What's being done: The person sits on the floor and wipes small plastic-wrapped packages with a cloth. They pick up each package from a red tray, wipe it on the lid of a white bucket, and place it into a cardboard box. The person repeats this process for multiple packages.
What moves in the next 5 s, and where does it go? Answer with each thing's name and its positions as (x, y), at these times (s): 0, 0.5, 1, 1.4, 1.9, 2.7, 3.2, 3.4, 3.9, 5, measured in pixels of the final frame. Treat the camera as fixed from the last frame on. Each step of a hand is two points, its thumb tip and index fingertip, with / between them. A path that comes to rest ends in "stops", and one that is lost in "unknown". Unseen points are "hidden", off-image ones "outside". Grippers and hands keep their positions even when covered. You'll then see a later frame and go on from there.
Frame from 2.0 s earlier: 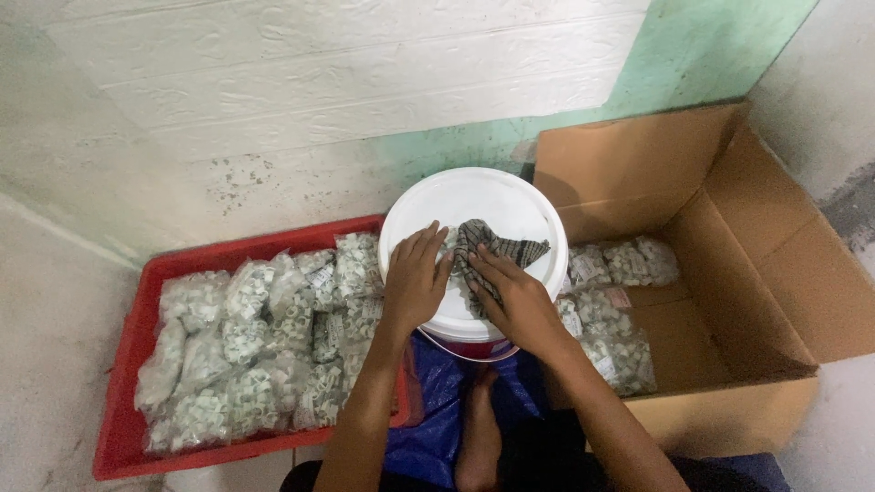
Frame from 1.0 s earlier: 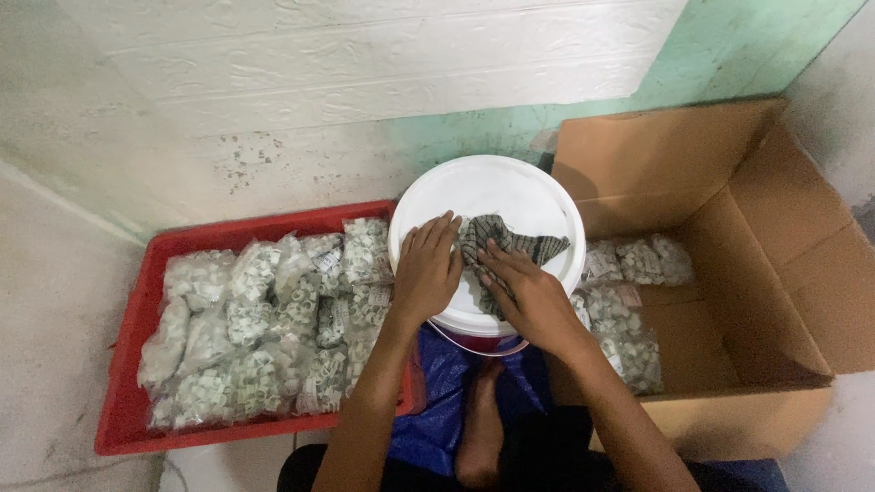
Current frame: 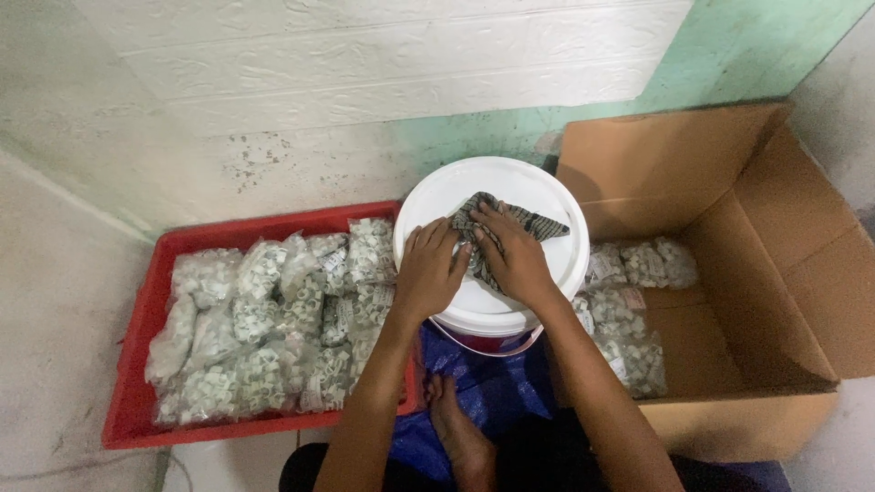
gray striped cloth: (503, 230) (506, 248) (506, 230) (505, 230) (505, 229) (502, 239) (503, 229) (505, 253) (503, 233) (491, 224)
left hand: (470, 244)/(460, 236) (463, 244)/(460, 226) (468, 240)/(461, 235) (469, 241)/(459, 232) (471, 240)/(460, 231) (462, 240)/(460, 227) (463, 241)/(460, 237) (457, 248)/(463, 220) (464, 240)/(460, 237) (492, 282)/(465, 221)
right hand: (477, 229)/(470, 211) (478, 257)/(473, 235) (471, 227)/(468, 213) (473, 225)/(468, 212) (475, 224)/(471, 211) (472, 246)/(472, 227) (464, 230)/(463, 213) (475, 272)/(468, 249) (467, 231)/(466, 214) (458, 218)/(468, 200)

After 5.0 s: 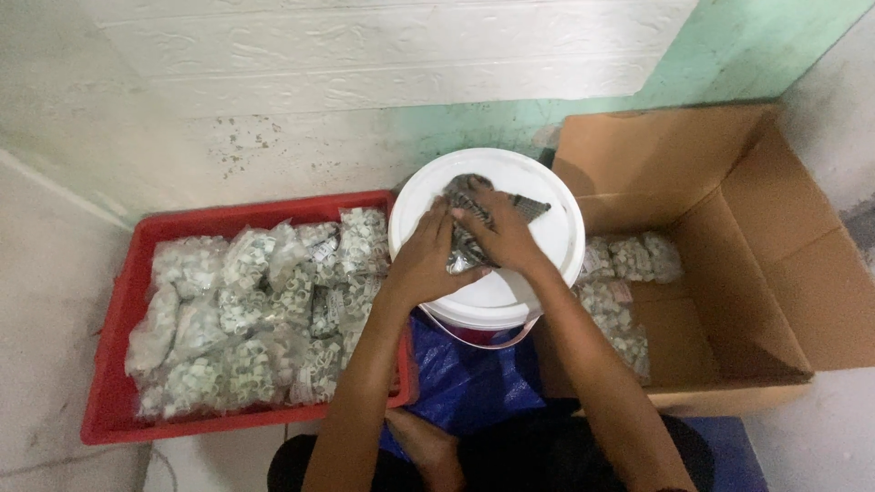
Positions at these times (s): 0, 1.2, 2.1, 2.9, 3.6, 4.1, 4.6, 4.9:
gray striped cloth: (485, 213) (500, 244) (507, 236) (522, 255) (545, 203) (521, 245) (517, 206) (515, 246)
left hand: (484, 271)/(459, 210) (450, 271)/(460, 205) (459, 276)/(463, 203) (486, 270)/(468, 220) (461, 248)/(479, 217) (467, 244)/(478, 210) (474, 241)/(475, 214) (465, 239)/(475, 210)
right hand: (453, 206)/(462, 188) (472, 258)/(476, 231) (474, 240)/(473, 216) (504, 308)/(524, 262) (546, 208)/(574, 190) (493, 273)/(495, 239) (485, 209)/(488, 184) (493, 280)/(479, 245)

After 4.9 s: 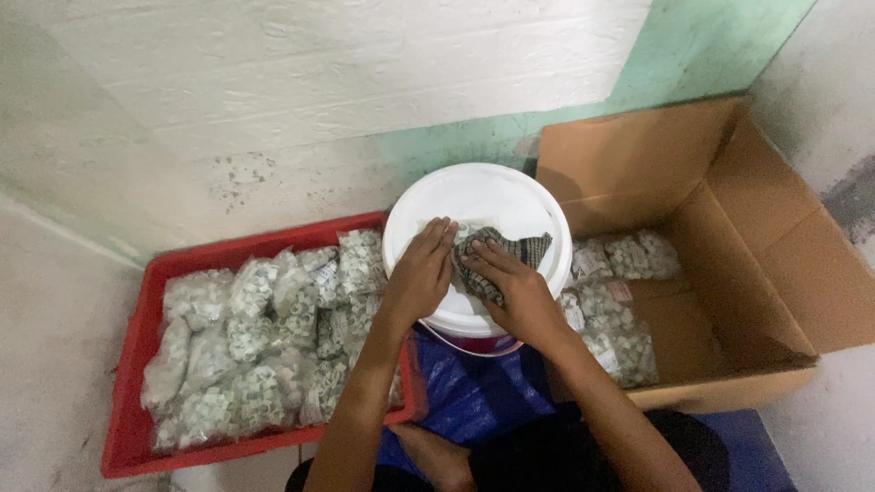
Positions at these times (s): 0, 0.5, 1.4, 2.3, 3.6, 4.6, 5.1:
gray striped cloth: (498, 257) (495, 218) (492, 222) (488, 221) (492, 218) (498, 215) (506, 257)
clear bag of small white plastic parts: (466, 243) (462, 246) (454, 250) (450, 251) (459, 255) (463, 257) (460, 249)
right hand: (480, 291)/(463, 259) (468, 223)/(467, 197) (466, 232)/(458, 202) (460, 230)/(456, 204) (459, 215)/(464, 196) (462, 215)/(466, 197) (481, 286)/(465, 251)

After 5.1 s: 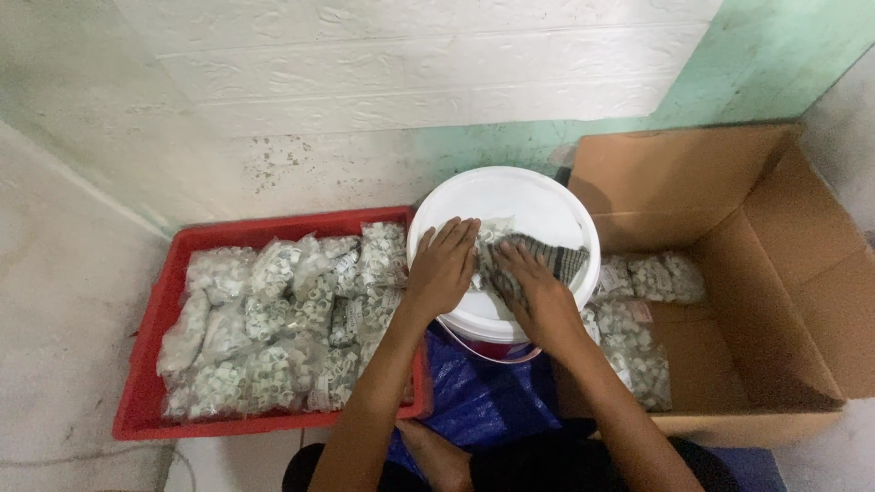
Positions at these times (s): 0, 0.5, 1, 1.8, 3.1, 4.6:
gray striped cloth: (533, 262) (527, 225) (535, 264) (560, 253) (520, 219) (524, 230)
left hand: (474, 247)/(479, 223) (476, 248)/(478, 227) (494, 270)/(470, 229) (487, 260)/(477, 228) (473, 255)/(476, 233) (492, 263)/(477, 228)
right hand: (504, 289)/(491, 252) (486, 232)/(489, 209) (529, 263)/(527, 249) (566, 241)/(559, 250) (482, 225)/(485, 203) (493, 232)/(495, 211)

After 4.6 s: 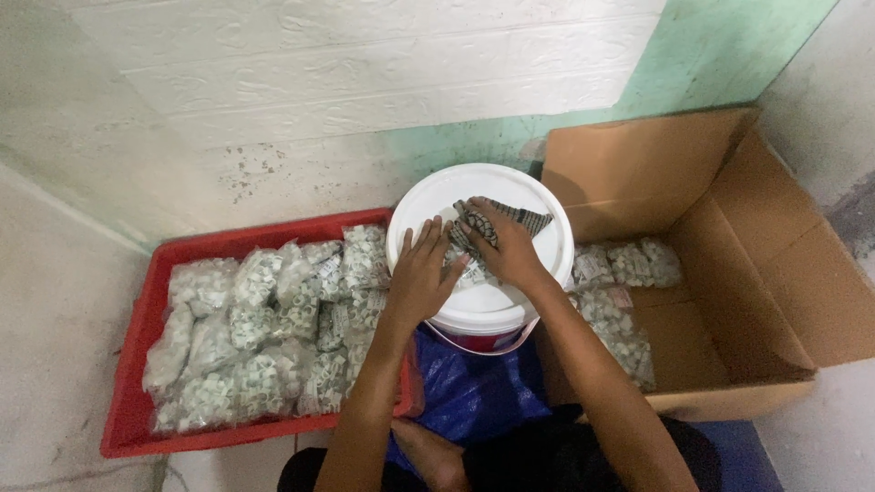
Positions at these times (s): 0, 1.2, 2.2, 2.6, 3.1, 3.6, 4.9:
gray striped cloth: (496, 223) (512, 254) (516, 264) (543, 258) (498, 231) (509, 265) (507, 226)
left hand: (467, 257)/(452, 224) (466, 271)/(457, 227) (479, 269)/(458, 223) (445, 263)/(468, 245) (457, 253)/(456, 241) stops
right hand: (466, 226)/(467, 206) (486, 280)/(476, 253) (503, 279)/(502, 264) (555, 241)/(550, 243) (471, 225)/(478, 204) (490, 289)/(477, 256) (473, 228)/(481, 208)

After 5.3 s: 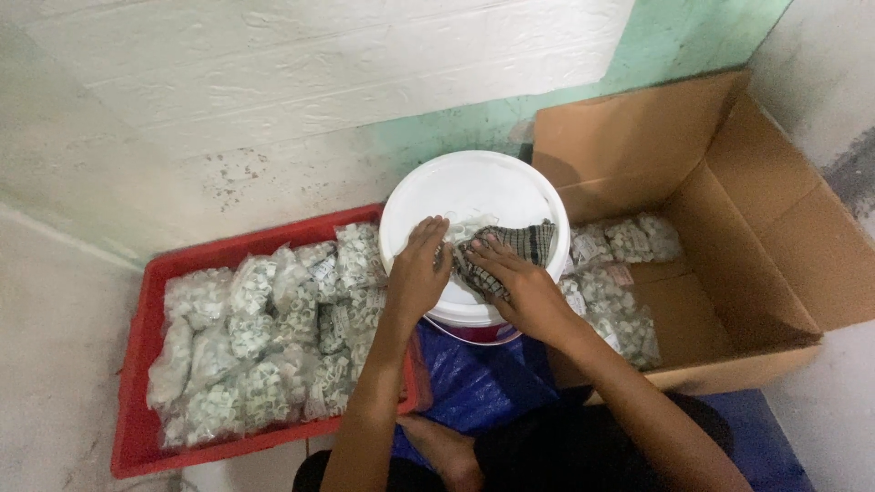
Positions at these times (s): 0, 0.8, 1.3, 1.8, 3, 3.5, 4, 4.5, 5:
gray striped cloth: (502, 256) (498, 256) (542, 242) (490, 226) (502, 247) (491, 214) (508, 256) (541, 241) (510, 233)
clear bag of small white plastic parts: (466, 241) (458, 241) (461, 253) (454, 256) (456, 250) (459, 258) (461, 243) (475, 240) (469, 244)
left hand: (448, 245)/(448, 221) (445, 248)/(442, 214) (457, 258)/(440, 230) (469, 270)/(449, 234) (450, 258)/(450, 222) (455, 256)/(450, 226) (452, 254)/(440, 216) (472, 260)/(462, 236) (458, 247)/(456, 227)
right hand: (493, 293)/(465, 256) (480, 291)/(462, 259) (542, 231)/(535, 222) (462, 221)/(463, 197) (480, 274)/(467, 240) (456, 216)/(457, 193) (497, 288)/(485, 267) (538, 226)/(537, 241) (497, 212)/(502, 203)

